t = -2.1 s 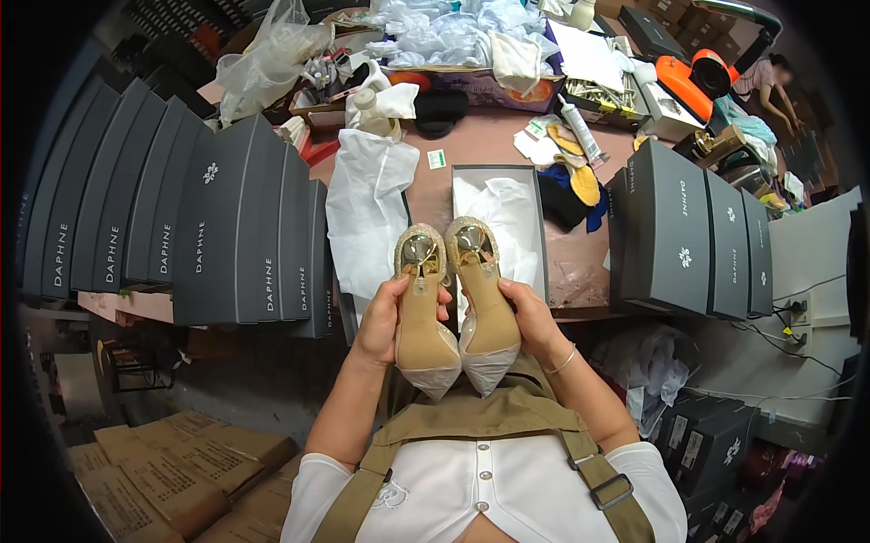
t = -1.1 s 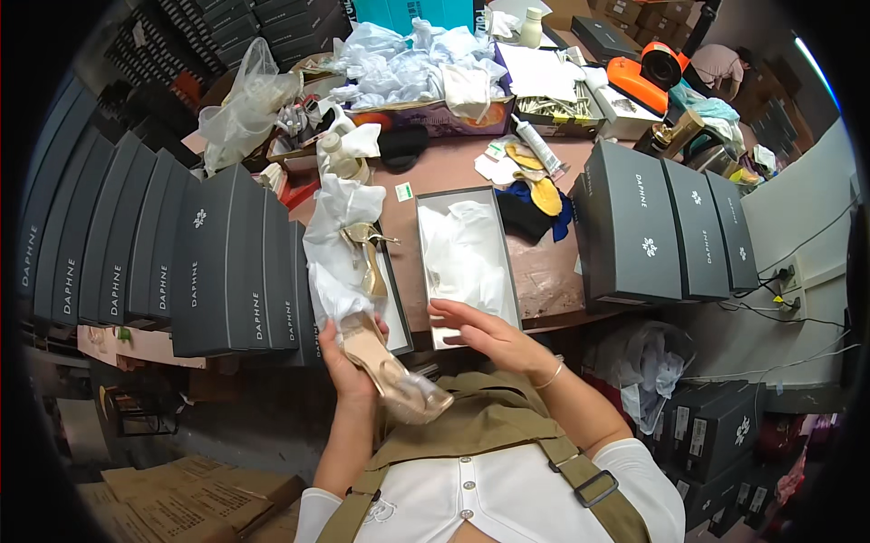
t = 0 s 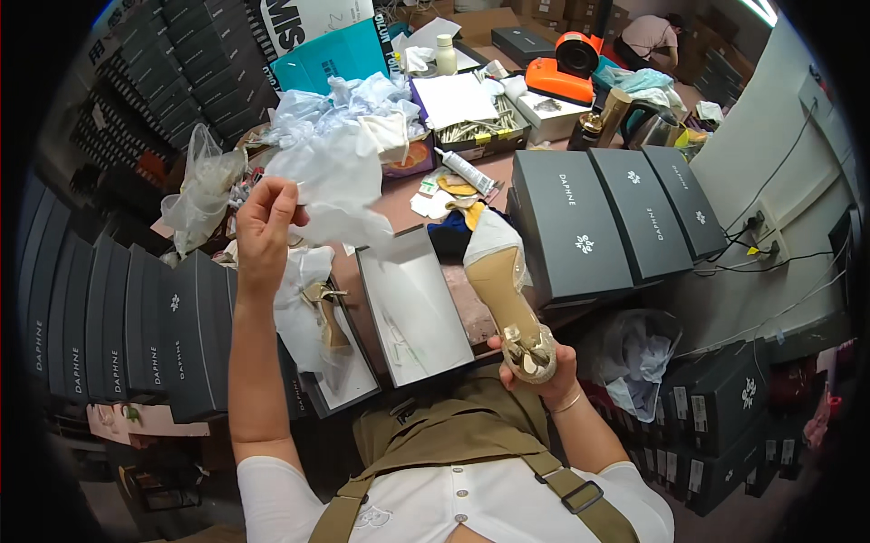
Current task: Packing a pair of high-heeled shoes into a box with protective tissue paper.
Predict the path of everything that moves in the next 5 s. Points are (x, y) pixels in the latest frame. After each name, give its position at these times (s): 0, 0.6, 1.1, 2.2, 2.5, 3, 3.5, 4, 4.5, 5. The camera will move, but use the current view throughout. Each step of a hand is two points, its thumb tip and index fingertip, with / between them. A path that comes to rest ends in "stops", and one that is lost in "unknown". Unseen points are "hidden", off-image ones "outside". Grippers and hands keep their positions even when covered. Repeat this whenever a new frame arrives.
gold high-heeled shoe: (329, 326) (329, 326) (329, 326) (318, 324) (404, 390) (429, 350) (411, 333) (432, 354) (389, 338) hidden
gold high-heeled shoe: (507, 296) (450, 331) hidden hidden hidden hidden hidden hidden hidden hidden
white tissue shoe bag: (333, 183) (409, 247) (431, 290) (470, 285) (452, 283) stops
white tissue shoe bag: (299, 305) (299, 305) (299, 305) (299, 305) (299, 305) (314, 311) (327, 350) (335, 346) (361, 349) (279, 345)
left hand: (297, 189)/(302, 203) (386, 313)/(388, 287) (421, 384)/(435, 358) (336, 351)/(326, 343) (357, 401)/(358, 368) (300, 253)/(298, 255) (325, 363)/(320, 359) (383, 404)/(389, 380) (462, 453)/(475, 437) (295, 382)/(281, 362)
right hand: (564, 349)/(503, 318) (508, 369)/(463, 342) (437, 328)/(429, 308) (487, 364)/(471, 326) (432, 391)/(401, 377) (489, 382)/(461, 362) (471, 309)/(426, 325) (450, 355)/(419, 334) (409, 354)/(387, 333) (406, 393)/(386, 387)

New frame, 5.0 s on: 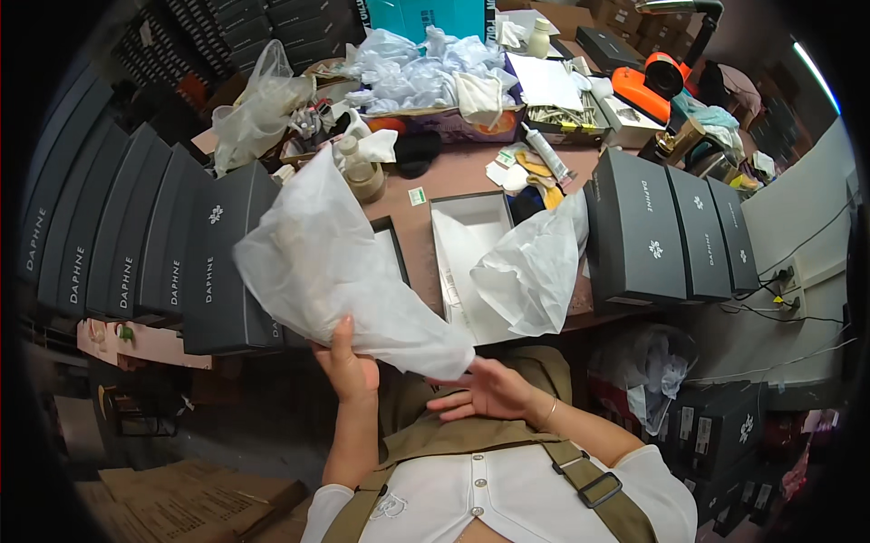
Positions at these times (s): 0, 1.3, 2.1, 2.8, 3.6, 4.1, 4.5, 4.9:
white tissue shoe bag: (533, 269) (533, 269) (584, 233) (575, 313) (461, 254) (442, 243) (449, 246) (460, 251)
white tissue shoe bag: (340, 278) (473, 284) (488, 287) (488, 287) hidden hidden hidden hidden
gray Daphne shoebox lid: (385, 258) (385, 258) (385, 258) (385, 258) (385, 258) (385, 258) (385, 258) (389, 290)
left hand: (353, 323)/(336, 298) (485, 261)/(496, 259) (492, 230)/(506, 234) (567, 276)/(531, 226) (492, 319)/(488, 303) (486, 313)/(479, 301) (447, 313)/(449, 303) (397, 313)/(389, 301)
right hand: (473, 355)/(443, 346) (471, 299)/(479, 284) (605, 174)/(600, 162) (603, 332)/(573, 306) (473, 270)/(480, 230) (463, 258)/(463, 230) (459, 273)/(460, 263) (438, 277)/(432, 260)

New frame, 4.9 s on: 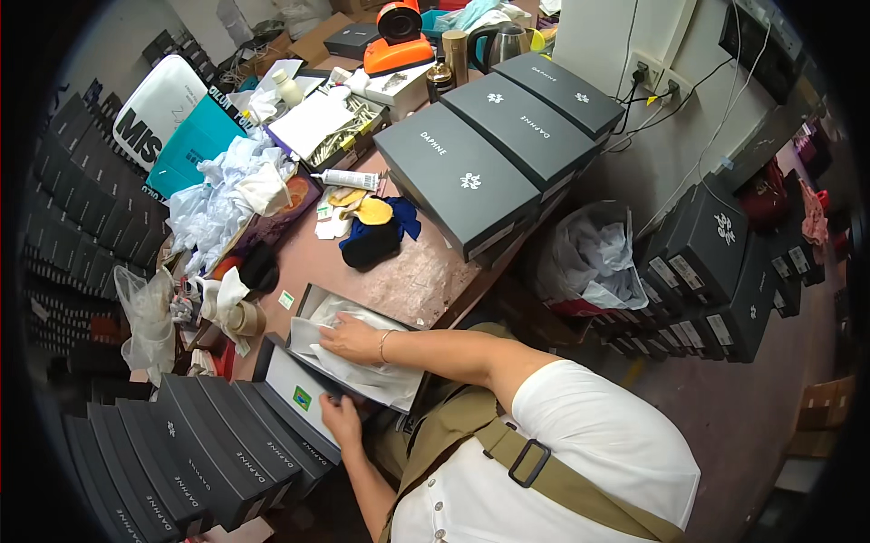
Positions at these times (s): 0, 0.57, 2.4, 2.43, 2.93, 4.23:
gray Daphne shoebox lid: (304, 396) (361, 329) (520, 97) stops
gray shoebox base: (238, 445) (238, 445) (238, 445) (238, 445) (316, 386) (310, 354)
gray Daphne shoebox lid: (201, 455) (201, 455) (201, 455) (207, 464) (308, 372) (313, 415)
left hand: (340, 400)/(328, 395) (368, 378)/(340, 373) (232, 450)/(213, 451) (217, 478)/(212, 484) (343, 440)/(325, 441) (367, 325)/(359, 326)
right hand: (340, 352)/(327, 343) (391, 301)/(399, 298) (361, 312)/(322, 291) (332, 368)/(294, 345) (352, 377)/(351, 355) (357, 298)/(356, 289)

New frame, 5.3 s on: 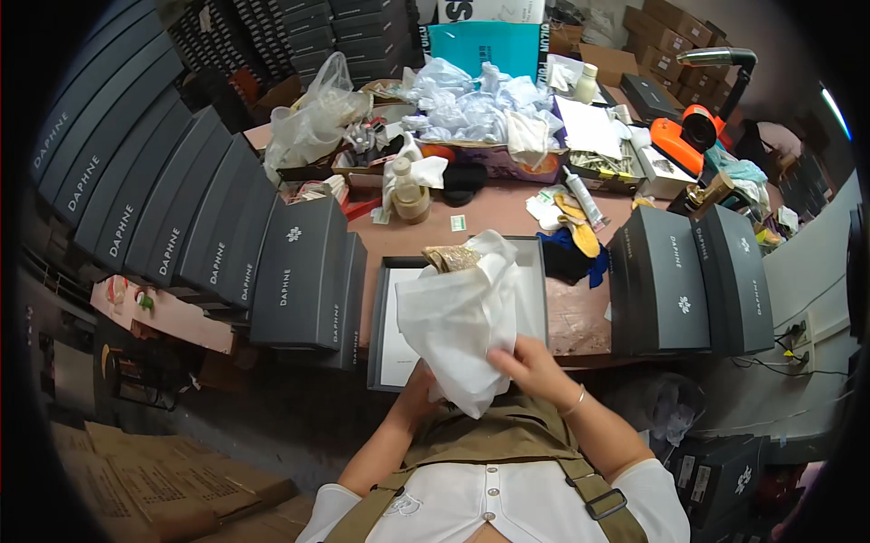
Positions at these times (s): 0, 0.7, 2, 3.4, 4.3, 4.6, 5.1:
gold high-heeled shoe: (453, 271) (586, 312) (478, 376) (541, 361) (474, 338) (462, 353) (438, 397)
white tissue shoe bag: (462, 326) (396, 313) (398, 289) stops
crumpled white tissue paper: hidden (531, 296) (459, 312) (638, 418) hidden hidden hidden
left hand: (430, 367)/(459, 340) (333, 313)/(327, 303) (447, 337)/(485, 346) (509, 320)/(545, 350) (452, 333)/(458, 316) (444, 343)/(455, 328) (434, 392)/(455, 400)
right hand: (494, 364)/(494, 353) (612, 311)/(605, 297) (513, 311)/(504, 270) (611, 420)/(613, 416) (450, 332)/(449, 318) (466, 371)/(458, 352) (481, 383)/(471, 347)

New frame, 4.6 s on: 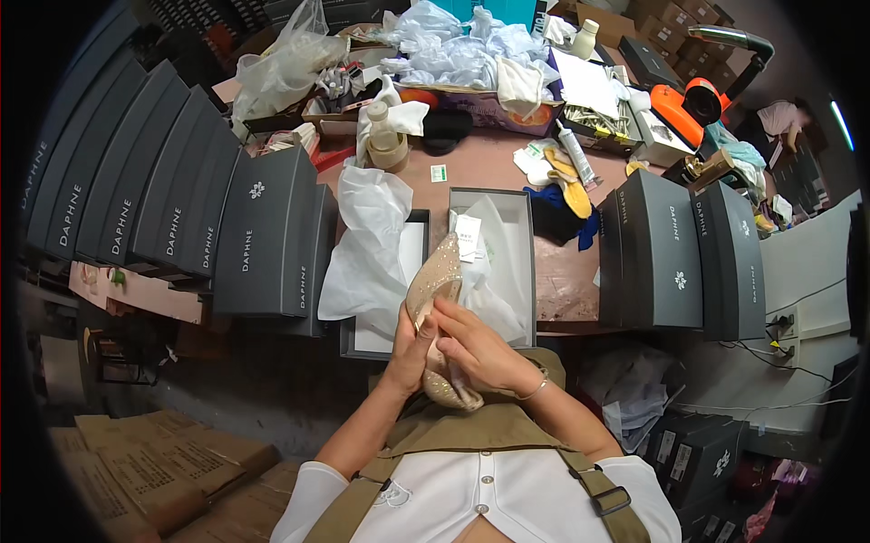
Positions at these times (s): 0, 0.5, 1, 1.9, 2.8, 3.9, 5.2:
gold high-heeled shoe: (439, 323) (412, 376) (414, 377) (399, 330) (372, 293) (399, 262) (399, 262)
white tissue shoe bag: (489, 278) (489, 278) (489, 278) (489, 278) (489, 278) (406, 296) (428, 320)
left hand: (419, 312)/(431, 292) (409, 364)/(432, 370) (410, 372)/(429, 359) (416, 323)/(454, 311) (375, 274)/(385, 256) (356, 277)/(385, 259) (335, 259)/(367, 243)
right hand: (443, 343)/(435, 320) (461, 358)/(448, 315) (460, 374)/(448, 329) (456, 323)/(446, 294) (448, 337)/(440, 314) (449, 332)/(440, 308) (519, 317)/(500, 295)

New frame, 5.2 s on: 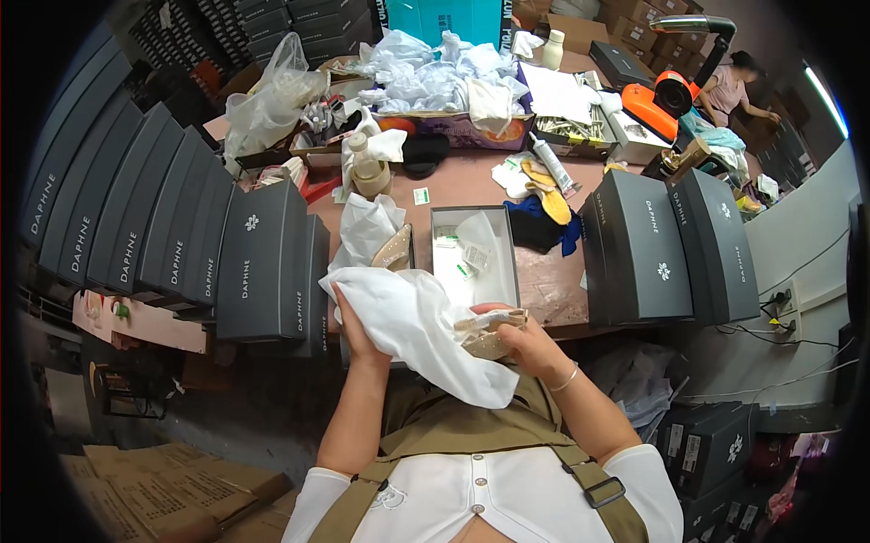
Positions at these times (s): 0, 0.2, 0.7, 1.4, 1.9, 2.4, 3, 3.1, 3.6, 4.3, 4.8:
gold high-heeled shoe: (394, 252) (394, 252) (394, 252) (394, 252) (394, 252) (394, 252) (394, 252) (394, 252) (394, 252) (394, 252) (391, 276)
gold high-heeled shoe: (483, 333) (545, 300) (562, 287) (566, 265) (476, 355) (444, 362) (441, 360) (440, 354) (444, 324) (423, 341) (465, 315)
white tissue shoe bag: (415, 330) (406, 267) (488, 227) (465, 268) (437, 240) stops
crumpled white tissue paper: hidden hidden (545, 220) (540, 205) (428, 291) (411, 298) (429, 272) (464, 264) (449, 284) stops
left hand: (328, 281)/(357, 265) (276, 255)/(301, 241) (420, 271)/(435, 237) (482, 324)/(487, 297) (418, 318)/(458, 302) (423, 316)/(461, 325) (414, 320)/(471, 335) (405, 312)/(466, 324) (396, 314)/(439, 295) (378, 333)/(425, 317) (402, 294)/(385, 278)
right hand: (501, 321)/(483, 303) (580, 284)/(550, 288) (617, 272)/(577, 275) (572, 300)/(580, 282) (452, 325)/(451, 315) (472, 306)/(458, 270) (475, 261)/(475, 260) (464, 285)/(465, 285) (413, 335)/(422, 305) (422, 365)/(412, 339) (469, 339)/(464, 316)

